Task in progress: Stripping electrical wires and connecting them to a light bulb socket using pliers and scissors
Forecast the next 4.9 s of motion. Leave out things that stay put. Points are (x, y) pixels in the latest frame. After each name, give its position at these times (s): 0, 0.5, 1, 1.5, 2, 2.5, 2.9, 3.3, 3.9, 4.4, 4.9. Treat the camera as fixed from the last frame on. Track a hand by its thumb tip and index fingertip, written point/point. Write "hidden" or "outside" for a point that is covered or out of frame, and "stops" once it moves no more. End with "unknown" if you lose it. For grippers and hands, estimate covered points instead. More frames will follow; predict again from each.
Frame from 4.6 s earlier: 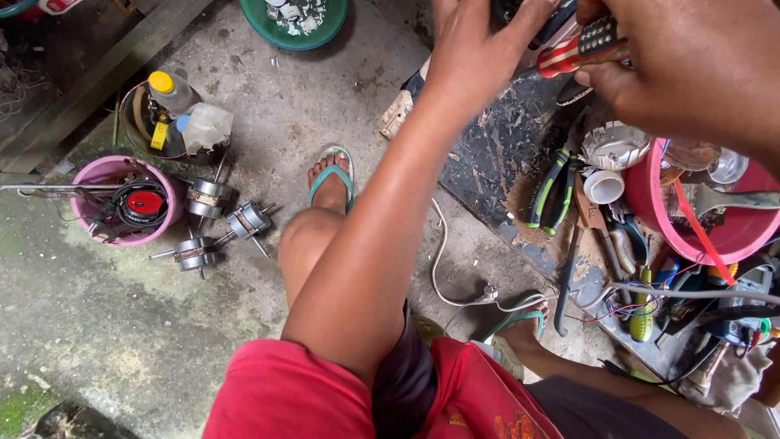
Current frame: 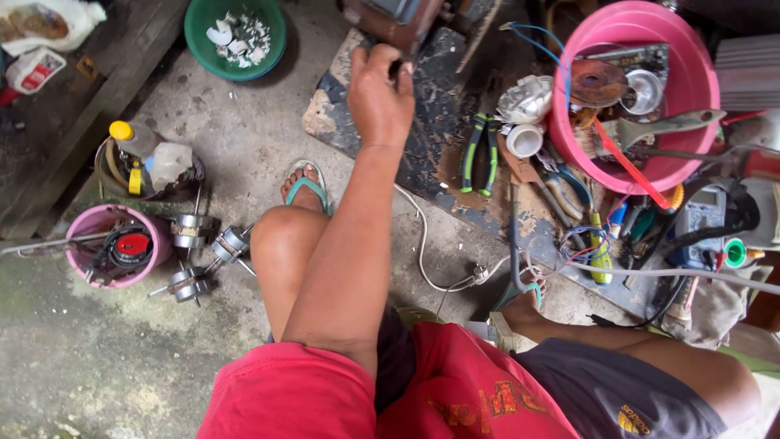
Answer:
screwdriver with stars-and-stripes handle: hidden (691, 289) (674, 299) (666, 287) (636, 280) (631, 277) stops
rusty bench grinder with blue switch box: (400, 15) (400, 15) (400, 15) (400, 15) (400, 15) (400, 15) (400, 15) (400, 15) (400, 15) outside outside
left hand: (403, 69)/(400, 61) (406, 69)/(408, 60) (405, 68)/(406, 56) (401, 59)/(400, 60) (400, 59)/(400, 60) (406, 64)/(405, 60) (404, 69)/(403, 60) (403, 70)/(401, 60) (399, 59)/(349, 34) (422, 20)/outside (427, 13)/outside

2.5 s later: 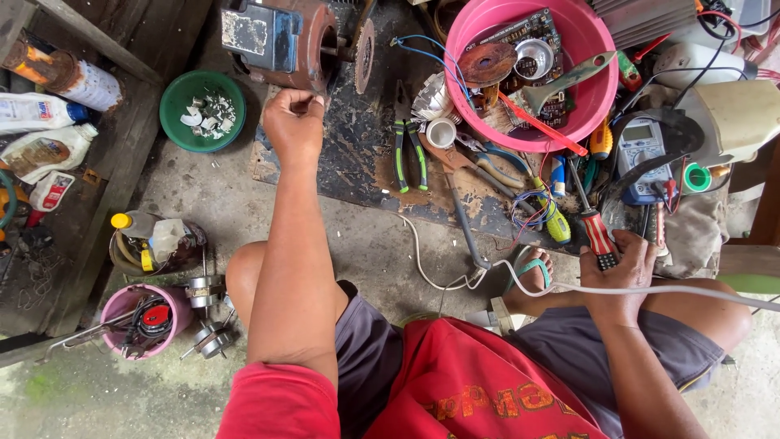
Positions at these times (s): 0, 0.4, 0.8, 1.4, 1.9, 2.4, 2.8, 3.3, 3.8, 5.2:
screwdriver with stars-and-stripes handle: (595, 229) (594, 228) (595, 230) (594, 229) (594, 227) (594, 227) (593, 225) (593, 228) (591, 225) (596, 189)
left hand: (319, 99)/(315, 97) (319, 103)/(315, 97) (319, 104)/(313, 98) (300, 98)/(250, 92) (309, 62)/(224, 37) (308, 56)/(237, 39) (318, 85)/(268, 91) (317, 106)/(319, 99) (355, 60)/(354, 54) (366, 218)/(367, 203)
right hand: (590, 252)/(616, 236) (587, 253)/(615, 236) (588, 256)/(616, 236) (588, 256)/(618, 236) (588, 253)/(610, 232) (587, 251)/(605, 231) (587, 250)/(604, 229) (588, 251)/(609, 230) (590, 245)/(608, 227) (588, 206)/(627, 188)

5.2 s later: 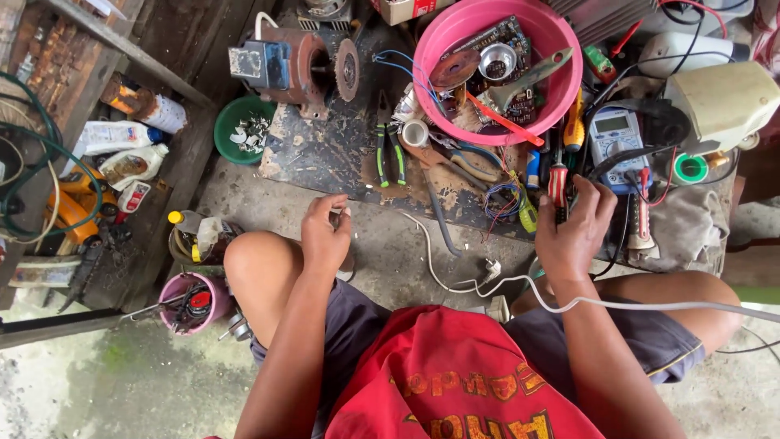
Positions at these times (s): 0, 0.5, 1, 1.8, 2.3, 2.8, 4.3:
rusty long-handled metal snips: (428, 156) (428, 156) (428, 156) (429, 157) (436, 154) (443, 119) (413, 145)
left hand: (345, 212)/(345, 199) (347, 218)/(345, 203) (335, 246)/(332, 231) (340, 245)/(339, 232) (363, 215)/(365, 204) (375, 189)/(365, 160) (395, 219)/(389, 182)
right hand: (546, 199)/(577, 180) (551, 259)/(554, 250) (482, 318)/(485, 313) (423, 223)/(431, 201) (449, 202)/(445, 180) (461, 176)/(463, 153) (389, 198)/(400, 183)

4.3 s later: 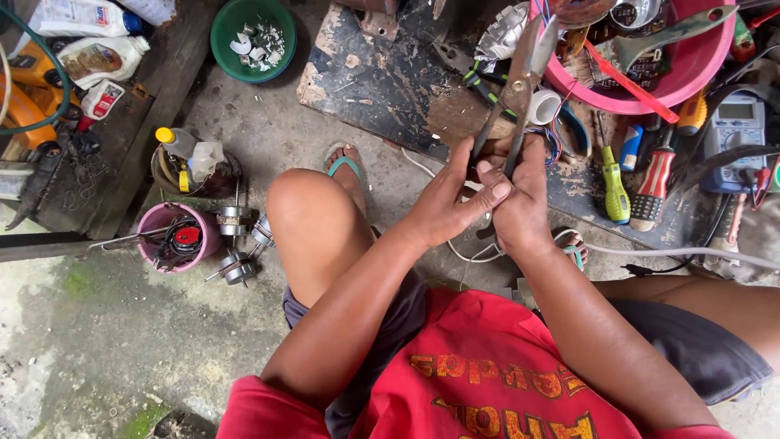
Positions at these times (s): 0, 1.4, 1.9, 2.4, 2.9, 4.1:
rusty long-handled metal snips: (518, 93) (470, 175) (464, 188) (472, 185) (466, 187) (459, 188)
left hand: (506, 186)/(488, 135) (468, 148)/(483, 140) (461, 159)/(472, 152) (473, 174)/(479, 176) (466, 181)/(466, 189) (451, 177)/(450, 196)
right hand: (484, 156)/(501, 140) (464, 213)/(482, 196) (467, 231)/(458, 184) (466, 225)/(461, 190) (467, 199)/(480, 200) (466, 195)/(467, 207)

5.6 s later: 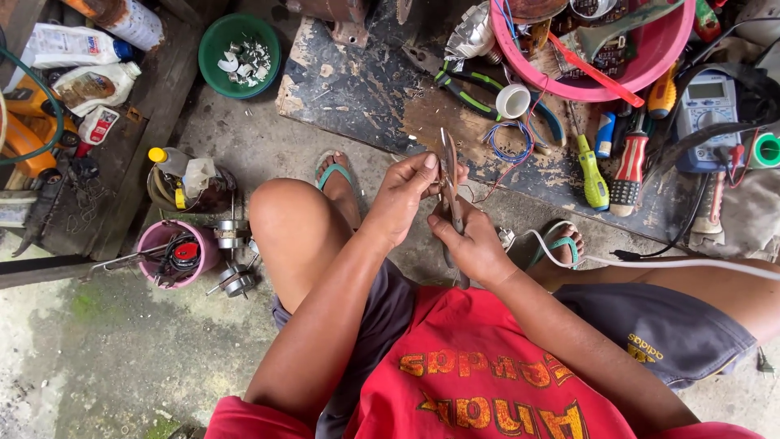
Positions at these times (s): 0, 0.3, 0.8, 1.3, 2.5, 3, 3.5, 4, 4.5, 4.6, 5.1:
rusty long-handled metal snips: (450, 180) (450, 180) (456, 190) (449, 190) (440, 197) (456, 188) (438, 191) (444, 194) (445, 197) stops
left hand: (439, 157)/(457, 164) (437, 156)/(457, 166) (441, 166)/(450, 174) (442, 165)/(456, 162) (432, 183)/(444, 184) (450, 185)/(452, 181) (435, 183)/(438, 192) (437, 187)/(439, 202) (444, 190)/(442, 209) stops
right hand: (433, 215)/(436, 222) (436, 217)/(442, 231) (426, 224)/(430, 223) (446, 218)/(465, 219) (437, 226)/(456, 198) (463, 203)/(446, 192) (441, 192)/(455, 201) (445, 197)/(455, 206) (448, 204)/(455, 215) (446, 207)/(456, 214) (455, 212)/(458, 214)

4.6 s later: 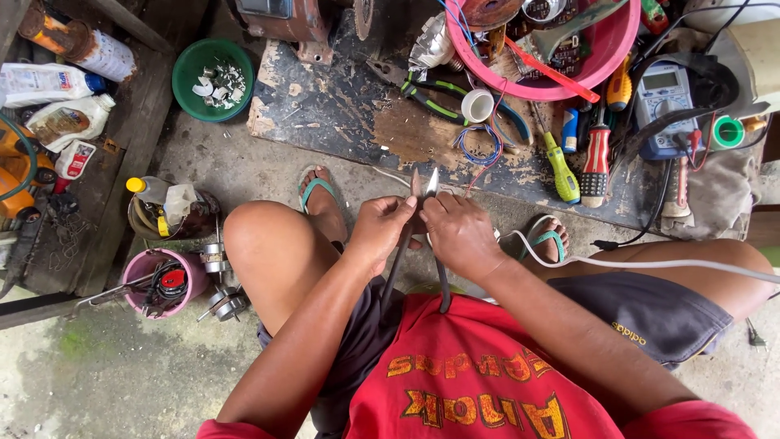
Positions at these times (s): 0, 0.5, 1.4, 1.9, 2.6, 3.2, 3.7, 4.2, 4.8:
left hand: (418, 198)/(419, 217) (421, 199)/(423, 218) (426, 205)/(430, 218) (427, 212)/(432, 213) (414, 193)/(421, 179) (411, 197)/(423, 168) (416, 197)/(426, 170) (413, 176)/(428, 161) (419, 175)/(433, 159)
right hand: (423, 213)/(434, 219) (432, 216)/(435, 218) (438, 215)/(440, 218) (435, 215)/(441, 220) (411, 238)/(400, 222) (438, 229)/(452, 220) (434, 229)/(440, 218) (418, 234)/(419, 233) (418, 231)/(414, 229)

